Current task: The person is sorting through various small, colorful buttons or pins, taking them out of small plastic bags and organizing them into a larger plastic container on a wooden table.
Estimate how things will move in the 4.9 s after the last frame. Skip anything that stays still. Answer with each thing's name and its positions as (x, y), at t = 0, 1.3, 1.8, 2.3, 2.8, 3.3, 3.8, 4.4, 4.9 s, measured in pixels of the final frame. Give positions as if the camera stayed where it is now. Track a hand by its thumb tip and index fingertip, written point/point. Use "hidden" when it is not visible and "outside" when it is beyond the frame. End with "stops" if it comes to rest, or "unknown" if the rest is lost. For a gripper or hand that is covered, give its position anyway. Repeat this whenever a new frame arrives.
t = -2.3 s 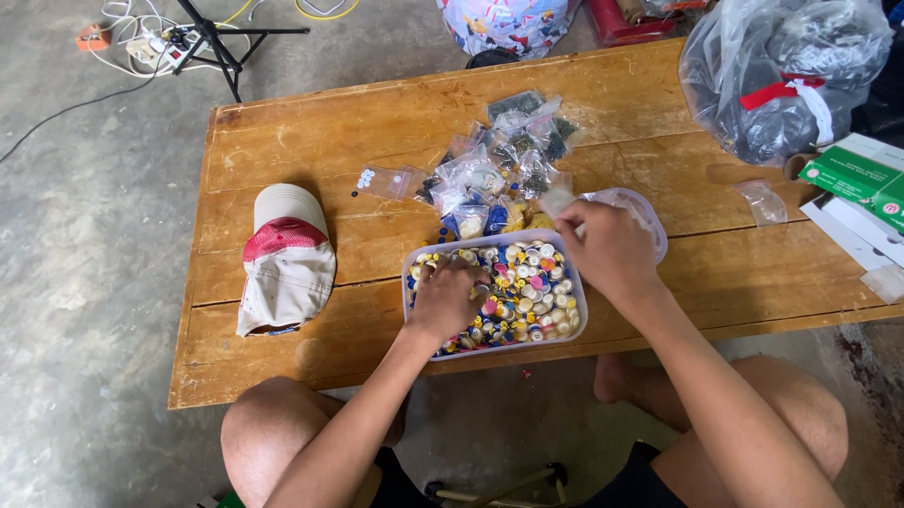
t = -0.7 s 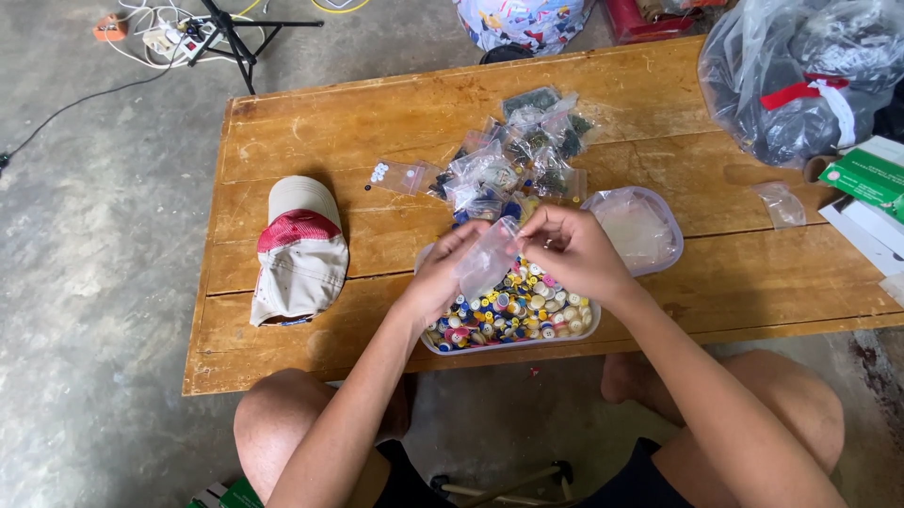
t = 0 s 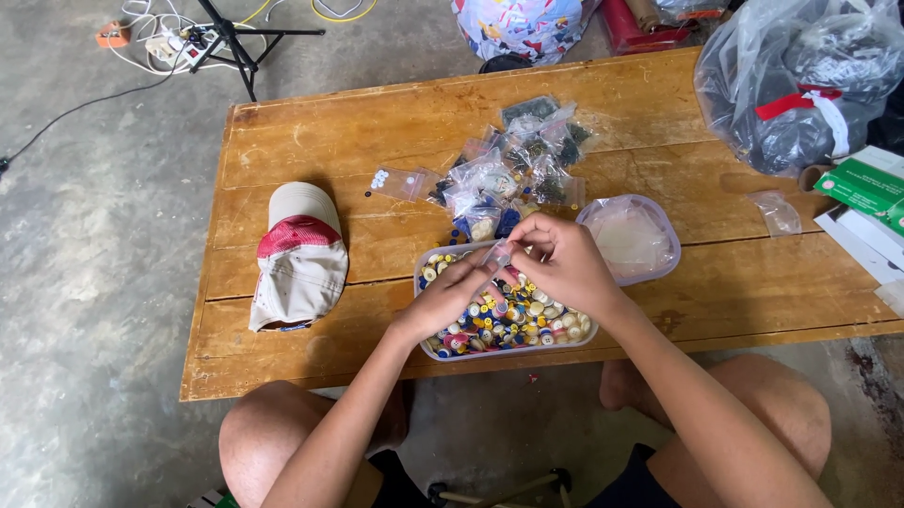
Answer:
small clear zip bag: (496, 260) (503, 250) (505, 248) (497, 259) (487, 259) (487, 283) (485, 269) (476, 259) (468, 255)
white button: hidden hidden hidden hidden hidden hidden (523, 278) (509, 263) (502, 255)
left hand: (495, 264)/(511, 244) (470, 253)/(472, 250) (475, 257)/(475, 250) (464, 243)/(477, 248) (485, 259)/(488, 251) (499, 301)/(493, 273) (503, 275)/(501, 252) (505, 266)/(499, 243) (496, 260)/(489, 236)
right hand: (512, 253)/(506, 245) (538, 240)/(527, 231) (539, 227)/(527, 221) (532, 240)/(522, 235) (516, 256)/(502, 251) (554, 307)/(538, 296) (525, 291)/(515, 275) (517, 270)/(502, 250) (523, 257)/(507, 245)

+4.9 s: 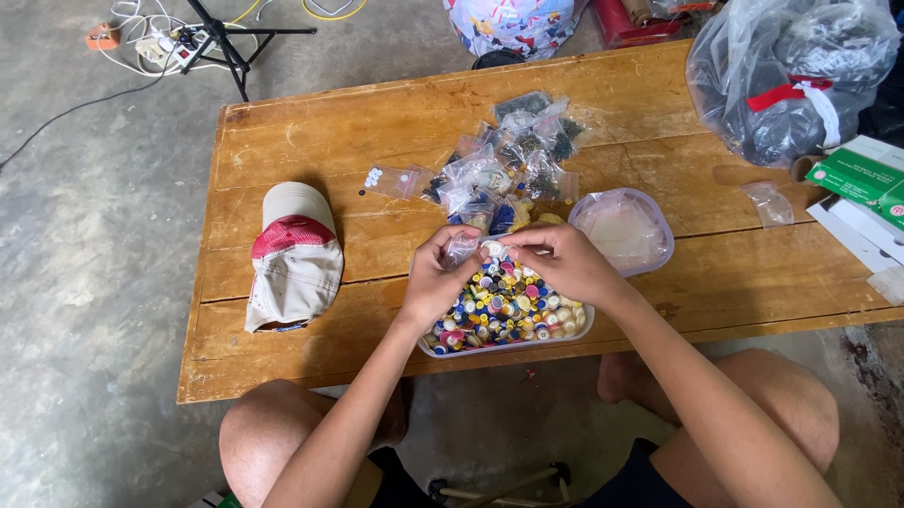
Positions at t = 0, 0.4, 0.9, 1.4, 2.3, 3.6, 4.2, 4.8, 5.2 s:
small clear zip bag: (460, 251) (457, 251) (459, 249) (479, 263) (479, 242) (478, 230) (483, 249) (480, 248) (465, 244)
left hand: (488, 255)/(480, 232) (490, 253)/(482, 230) (486, 253)/(477, 233) (513, 268)/(505, 247) (510, 252)/(501, 221) (496, 227)/(490, 233) (493, 264)/(490, 254) (489, 264)/(490, 251) (470, 261)/(479, 239)
right hand: (515, 252)/(499, 240) (513, 248)/(498, 231) (503, 253)/(492, 238) (511, 244)/(499, 228) (522, 249)/(489, 230) (525, 266)/(521, 251) (520, 263)/(518, 263) (514, 261)/(509, 256) (511, 255)/(502, 251)

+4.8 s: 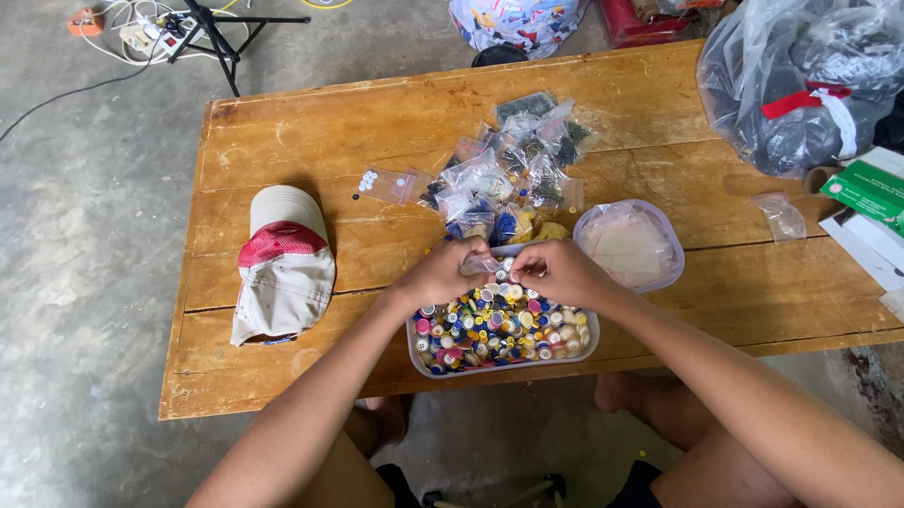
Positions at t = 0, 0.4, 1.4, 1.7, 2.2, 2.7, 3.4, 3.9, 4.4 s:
small clear zip bag: (480, 264) (464, 261) (481, 266) (475, 254) (468, 242) (483, 242) (489, 258) (496, 276) (507, 274)
white button: hidden (508, 272) (509, 272) (506, 258) (504, 252) (516, 244) (507, 250) hidden hidden
left hand: (489, 282)/(490, 267) (470, 280)/(479, 256) (481, 284)/(485, 280) (495, 258)/(498, 252) (502, 242)/(497, 237) (501, 242)/(497, 247) (517, 271)/(505, 266) (500, 248)/(507, 262) (507, 246)/(513, 267)
right hand: (515, 277)/(510, 272) (513, 271)/(503, 266) (511, 270)/(504, 267) (512, 250)/(506, 245) (509, 252)/(505, 241) (524, 237)/(519, 229) (506, 256)/(499, 240) (502, 263)/(514, 284) (510, 261)/(506, 263)

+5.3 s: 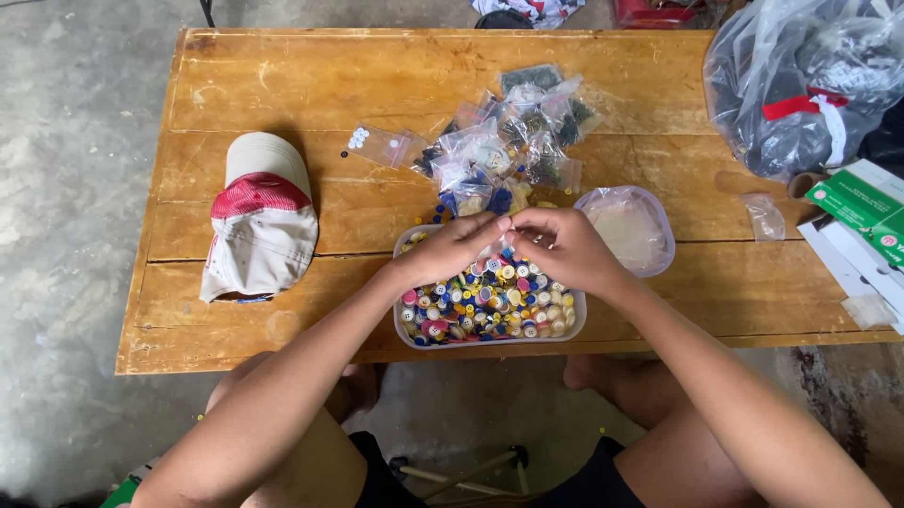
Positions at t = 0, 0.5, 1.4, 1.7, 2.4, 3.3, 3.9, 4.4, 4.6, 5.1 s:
small clear zip bag: (494, 246) (456, 224) (454, 227) (471, 231) (491, 248) (472, 219) (468, 208) (467, 231) (478, 235) (488, 238)
white button: hidden hidden hidden hidden hidden (492, 242) (507, 216) (514, 217) (505, 224) (512, 230)
left hand: (503, 218)/(508, 241) (474, 229)/(464, 229) (479, 231)/(467, 239) (494, 253)/(481, 234) (480, 260)/(500, 237) (485, 241)/(487, 224) (497, 216)/(487, 210) (484, 249)/(485, 226) (496, 257)/(497, 229) (512, 261)/(508, 233)
right hand: (515, 239)/(502, 239) (510, 257)/(505, 243) (515, 249)/(514, 250) (531, 267)/(522, 262) (524, 281)/(524, 273) (502, 247)/(493, 235) (511, 226)/(508, 209) (519, 225)/(515, 211) (514, 229)/(506, 216) (507, 236)/(501, 222)

